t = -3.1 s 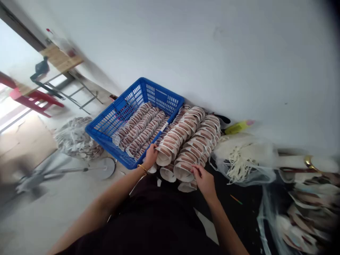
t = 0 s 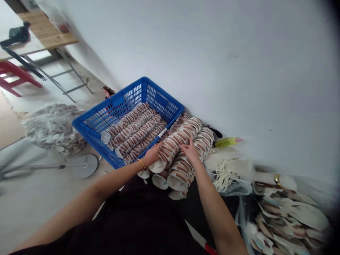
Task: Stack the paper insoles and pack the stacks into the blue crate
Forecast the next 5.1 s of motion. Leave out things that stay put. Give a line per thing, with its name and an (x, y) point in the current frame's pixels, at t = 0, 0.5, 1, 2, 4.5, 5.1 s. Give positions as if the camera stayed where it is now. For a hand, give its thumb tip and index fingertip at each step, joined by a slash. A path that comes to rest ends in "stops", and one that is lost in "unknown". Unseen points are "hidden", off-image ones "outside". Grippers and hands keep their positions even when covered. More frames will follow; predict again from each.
long stack of brown and white insoles: (176, 145) (175, 145) (175, 144) (175, 145) (158, 130) (156, 128)
left hand: (160, 154)/(162, 143) (162, 154)/(162, 142) (162, 154)/(162, 142) (166, 153)/(164, 142) (150, 133)/(152, 127) (146, 132)/(149, 124)
right hand: (181, 145)/(190, 138) (183, 143)/(187, 136) (189, 139)/(190, 138) (189, 125)/(192, 126) unknown

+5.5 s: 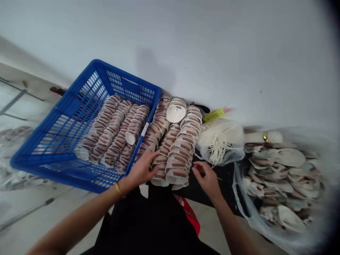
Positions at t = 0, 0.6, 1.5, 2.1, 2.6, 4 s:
left hand: (157, 164)/(158, 151) (168, 170)/(171, 160) (167, 168)/(170, 158) (168, 165)/(170, 157) (168, 164)/(170, 156) (171, 160)/(171, 153)
right hand: (194, 167)/(194, 163) (183, 173)/(183, 163) (180, 172)/(183, 161) (191, 146)/(190, 142) (192, 143)/(193, 142) (199, 122)/(202, 119)

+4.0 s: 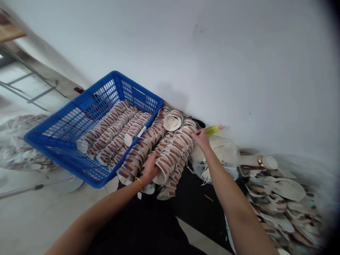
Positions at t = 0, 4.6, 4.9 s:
long stack of brown and white insoles: (176, 151) (116, 148) (118, 152)
left hand: (159, 163)/(161, 157) (120, 153)/(118, 145) (115, 140)/(117, 134)
right hand: (192, 133)/(196, 131) (103, 148)/(100, 142) (132, 169)/(129, 166)

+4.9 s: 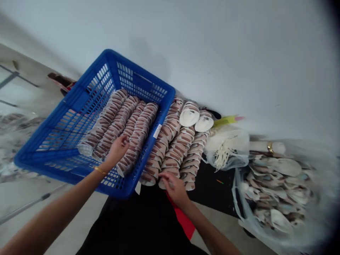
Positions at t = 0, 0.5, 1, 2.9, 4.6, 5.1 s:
short stack of brown and white insoles: (190, 114) (190, 114) (190, 114) (198, 110) (178, 145) (178, 144)
short stack of brown and white insoles: (204, 121) (206, 120) (210, 132) (185, 121) (166, 155) (167, 154)
left hand: (129, 144)/(129, 137) (175, 183)/(177, 178) (174, 179)/(174, 174) (194, 111)/(197, 102) (170, 150)/(171, 140) (168, 150)/(169, 147)
right hand: (164, 179)/(159, 176) (213, 121)/(215, 113) (219, 127)/(216, 120) (204, 112)/(202, 107) (193, 188)/(193, 184) (193, 188)/(193, 184)

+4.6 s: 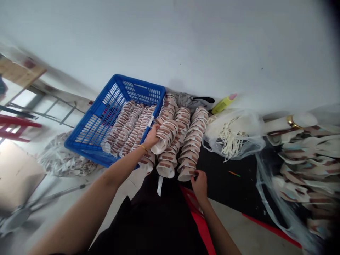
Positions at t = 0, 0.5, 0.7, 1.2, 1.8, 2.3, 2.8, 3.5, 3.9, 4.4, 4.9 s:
long stack of brown and white insoles: (190, 152) (190, 152) (190, 152) (190, 152) (190, 152) (190, 152) (190, 155) (190, 156) (190, 154) (190, 152) (193, 164)
right hand: (194, 176)/(194, 172) (194, 175)/(194, 172) (194, 175)/(194, 172) (194, 175)/(194, 172) (194, 175)/(195, 174) (194, 175)/(194, 173) (194, 171)/(194, 168) (192, 164)/(199, 157) (189, 161)/(200, 149) (189, 157)/(200, 147) (193, 169)/(205, 156)

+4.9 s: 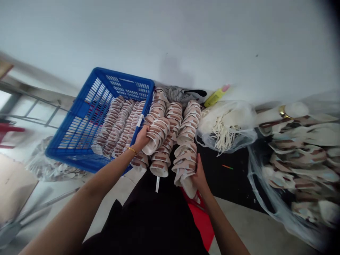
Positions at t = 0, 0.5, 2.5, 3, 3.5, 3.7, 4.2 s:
long stack of brown and white insoles: (185, 163) (159, 182) (148, 152) (153, 147) (146, 140) (125, 122) (126, 117)
short stack of brown and white insoles: (159, 130) (160, 129) (155, 124) (157, 121) (147, 116) (122, 100) (125, 104)
short stack of brown and white insoles: (152, 142) (157, 143) (153, 135) (156, 131) (146, 125) (122, 108) (125, 109)
left hand: (151, 135)/(149, 132) (152, 139)/(154, 132) (144, 162)/(140, 149) (142, 160)/(142, 151) (126, 147)/(127, 138) (106, 129)/(107, 122) (116, 120)/(117, 117)
right hand: (186, 168)/(197, 153) (161, 180)/(164, 156) (156, 153)/(157, 145) (151, 122)/(154, 115) (143, 112)/(149, 105) (120, 98)/(126, 92) (124, 102)/(127, 99)

